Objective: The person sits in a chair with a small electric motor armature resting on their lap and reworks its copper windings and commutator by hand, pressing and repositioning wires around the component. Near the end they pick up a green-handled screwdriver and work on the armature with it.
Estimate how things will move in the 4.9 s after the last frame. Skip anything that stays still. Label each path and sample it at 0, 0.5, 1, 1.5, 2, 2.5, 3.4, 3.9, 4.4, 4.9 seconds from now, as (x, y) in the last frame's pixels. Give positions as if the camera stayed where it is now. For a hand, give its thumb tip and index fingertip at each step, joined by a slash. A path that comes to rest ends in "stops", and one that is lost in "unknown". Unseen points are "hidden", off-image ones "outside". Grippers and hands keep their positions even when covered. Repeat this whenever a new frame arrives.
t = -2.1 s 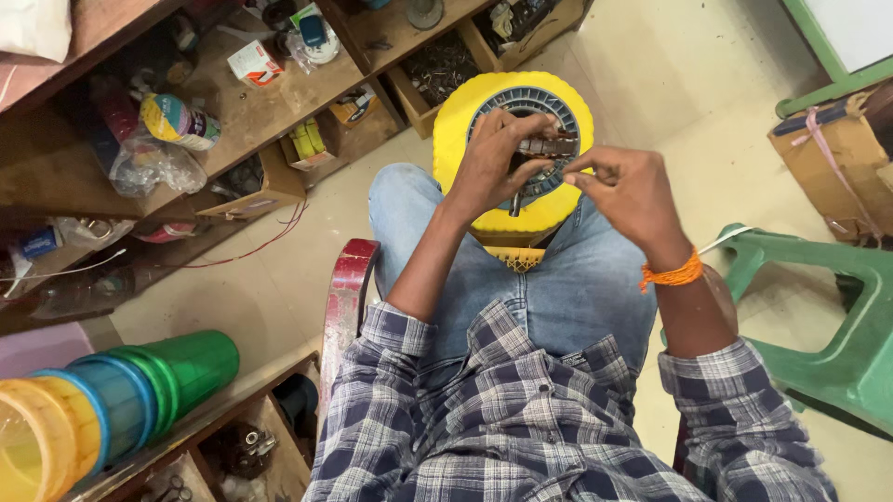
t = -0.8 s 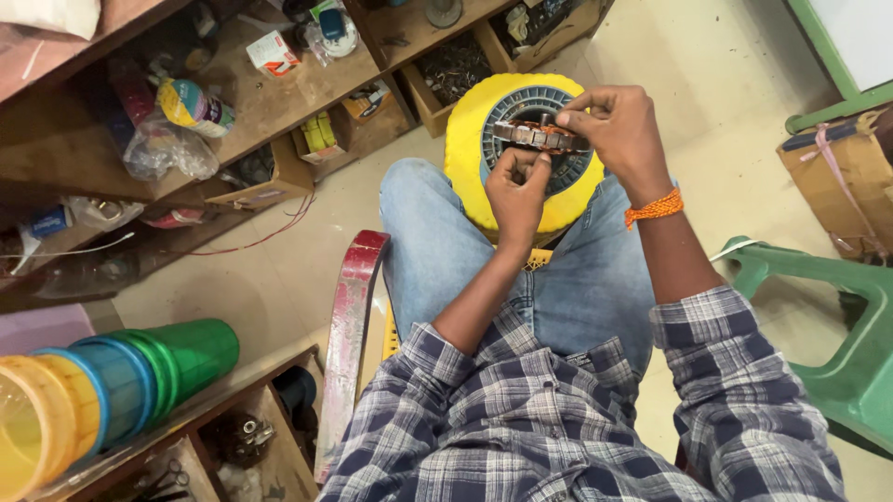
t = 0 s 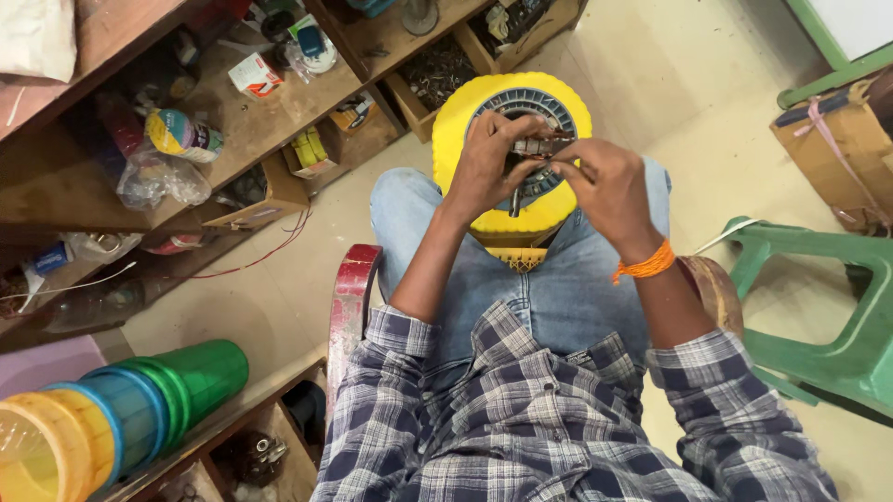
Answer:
thin dark wire-guiding tool: (579, 167) (587, 192) (567, 105) (569, 141) (572, 179) (581, 141) (585, 154) (587, 161) (578, 189) (591, 131)
left hand: (540, 164)/(541, 117) (547, 168)/(539, 166) (529, 151)/(524, 161) (549, 163)/(544, 106) (540, 169)/(552, 157) (532, 160)/(527, 166) (538, 148)/(535, 117) (536, 163)/(542, 123) (536, 178)/(553, 162) (537, 162)/(533, 167)
right hand: (555, 167)/(563, 158) (562, 191)/(566, 181) (543, 108)/(549, 101) (578, 142)/(582, 139) (553, 172)/(556, 163) (557, 143)/(561, 135) (555, 109)/(561, 106) (557, 162)/(567, 153) (553, 182)/(562, 180) (566, 134)/(574, 127)

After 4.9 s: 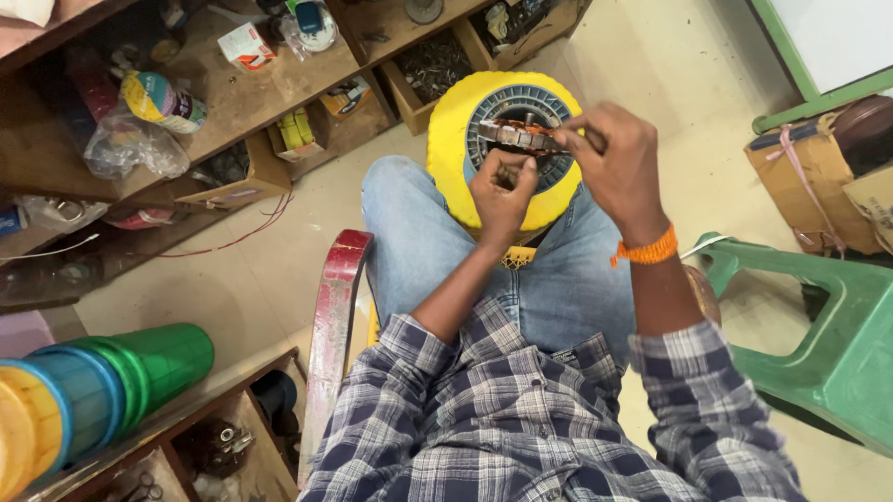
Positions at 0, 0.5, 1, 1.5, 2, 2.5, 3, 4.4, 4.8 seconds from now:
thin dark wire-guiding tool: (587, 135) (587, 153) (587, 169) (586, 189) (564, 112) (570, 138) (576, 165) hidden hidden
left hand: (531, 162)/(526, 167) (536, 161)/(529, 155) (549, 170)/(554, 107) (544, 166)/(548, 160) (530, 152)/(527, 160) (553, 162)/(552, 103) (543, 163)/(551, 124) (533, 155)/(529, 164) (526, 154)/(525, 158)
right hand: (563, 136)/(572, 130) (562, 117)/(564, 110) (560, 169)/(565, 162) (560, 183)/(571, 178) (542, 112)/(544, 110) (573, 127)/(579, 126) (557, 161)/(562, 153) (577, 128)/(585, 127) (558, 155)/(564, 152)

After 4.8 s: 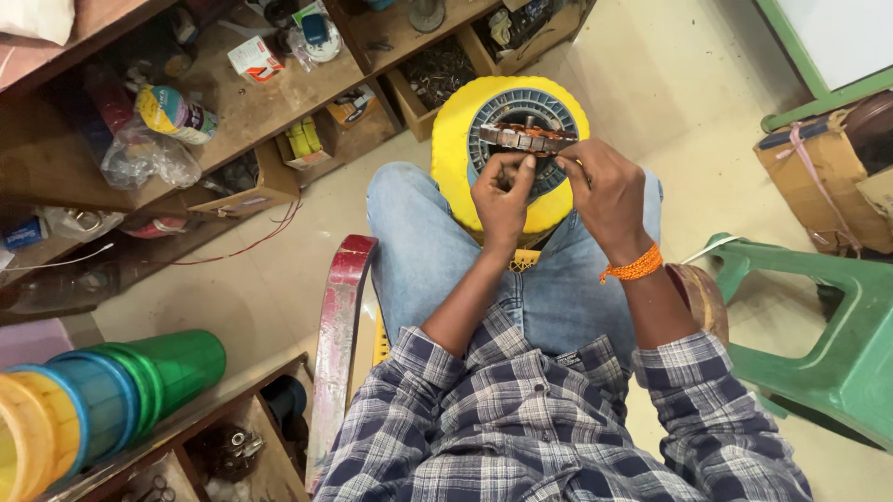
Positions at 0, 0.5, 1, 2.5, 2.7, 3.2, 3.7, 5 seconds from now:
left hand: (529, 158)/(528, 161) (533, 162)/(531, 162) (533, 163)/(533, 164) (537, 156)/(537, 156) (544, 166)/(523, 136) (548, 168)/(535, 104) (536, 174)/(551, 166) (554, 163)/(545, 102)
right hand: (560, 158)/(566, 155) (562, 167)/(565, 163) (559, 172)/(562, 165) (573, 122)/(576, 117) (586, 131)/(589, 126) (569, 183)/(573, 179) (549, 188)/(554, 180) (569, 129)/(572, 124)

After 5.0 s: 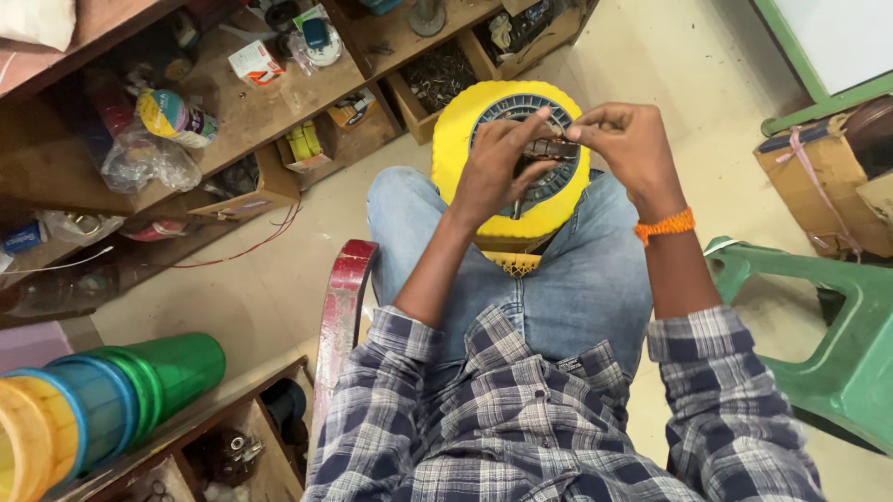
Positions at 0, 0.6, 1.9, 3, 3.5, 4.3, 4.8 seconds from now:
thin dark wire-guiding tool: hidden hidden hidden (585, 162) (581, 173) (576, 187) (590, 159)
left hand: (555, 167)/(547, 106) (543, 171)/(555, 149) (560, 174)/(555, 134) (531, 166)/(522, 176) (534, 169)/(531, 162) (547, 176)/(559, 159) (535, 168)/(530, 169)
right hand: (570, 133)/(573, 127) (546, 185)/(552, 179) (578, 134)/(577, 130) (558, 159)/(566, 153) (564, 119)/(569, 119) (555, 179)/(560, 174) (562, 156)/(572, 151)

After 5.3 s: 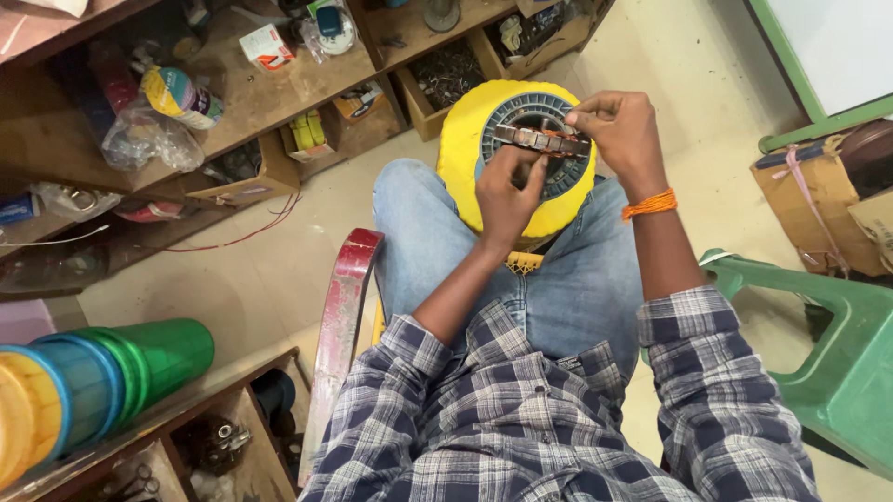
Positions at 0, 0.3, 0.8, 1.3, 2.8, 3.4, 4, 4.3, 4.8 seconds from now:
thin dark wire-guiding tool: (591, 174) (587, 180) (582, 190) (602, 162) (586, 205) (595, 188) (603, 171) (583, 195) (598, 178)
left hand: (544, 157)/(534, 158) (564, 170)/(569, 123) (548, 176)/(567, 164) (540, 166)/(530, 174) (548, 186)/(554, 173) (541, 157)/(537, 165) (565, 174)/(560, 122) (551, 179)/(565, 167) (549, 179)/(544, 172)
right hand: (572, 120)/(577, 115) (595, 139)/(600, 135) (560, 184)/(566, 178) (572, 160)/(584, 154) (560, 198)/(571, 193) (558, 118)/(563, 116) (576, 169)/(584, 161) (559, 185)/(569, 181) (570, 171)/(581, 169)

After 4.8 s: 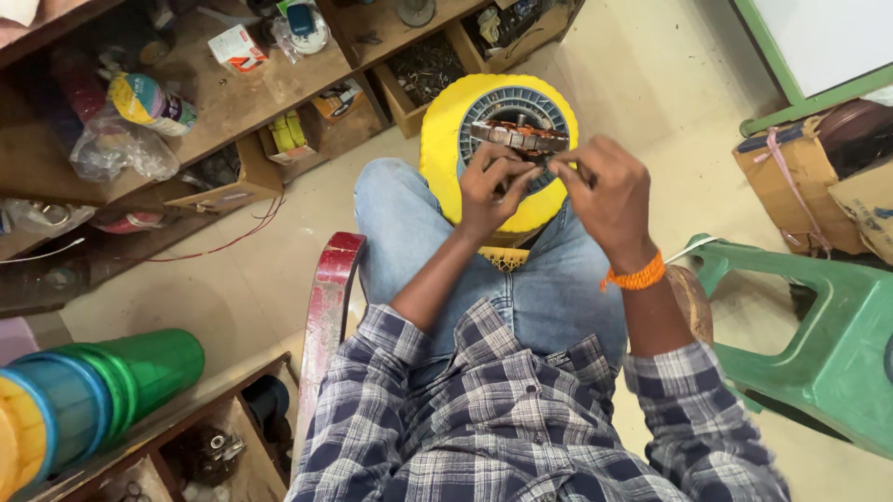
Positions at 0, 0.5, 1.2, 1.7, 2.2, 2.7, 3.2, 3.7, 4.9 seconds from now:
thin dark wire-guiding tool: (580, 170) (559, 116) (584, 170) (573, 198) (558, 112) hidden hidden hidden hidden
left hand: (532, 172)/(527, 166) (522, 158)/(521, 166) (548, 168)/(545, 116) (533, 170)/(532, 167) (525, 156)/(519, 162) (522, 156)/(519, 163) (550, 170)/(547, 115) (534, 175)/(547, 159) (538, 166)/(529, 138)
right hand: (552, 165)/(563, 162) (538, 117)/(540, 113) (556, 173)/(563, 164) (550, 194)/(558, 189) (532, 113)/(537, 107) (538, 110)/(542, 109) (566, 159)/(571, 155) (544, 184)/(546, 175) (565, 130)/(570, 131)

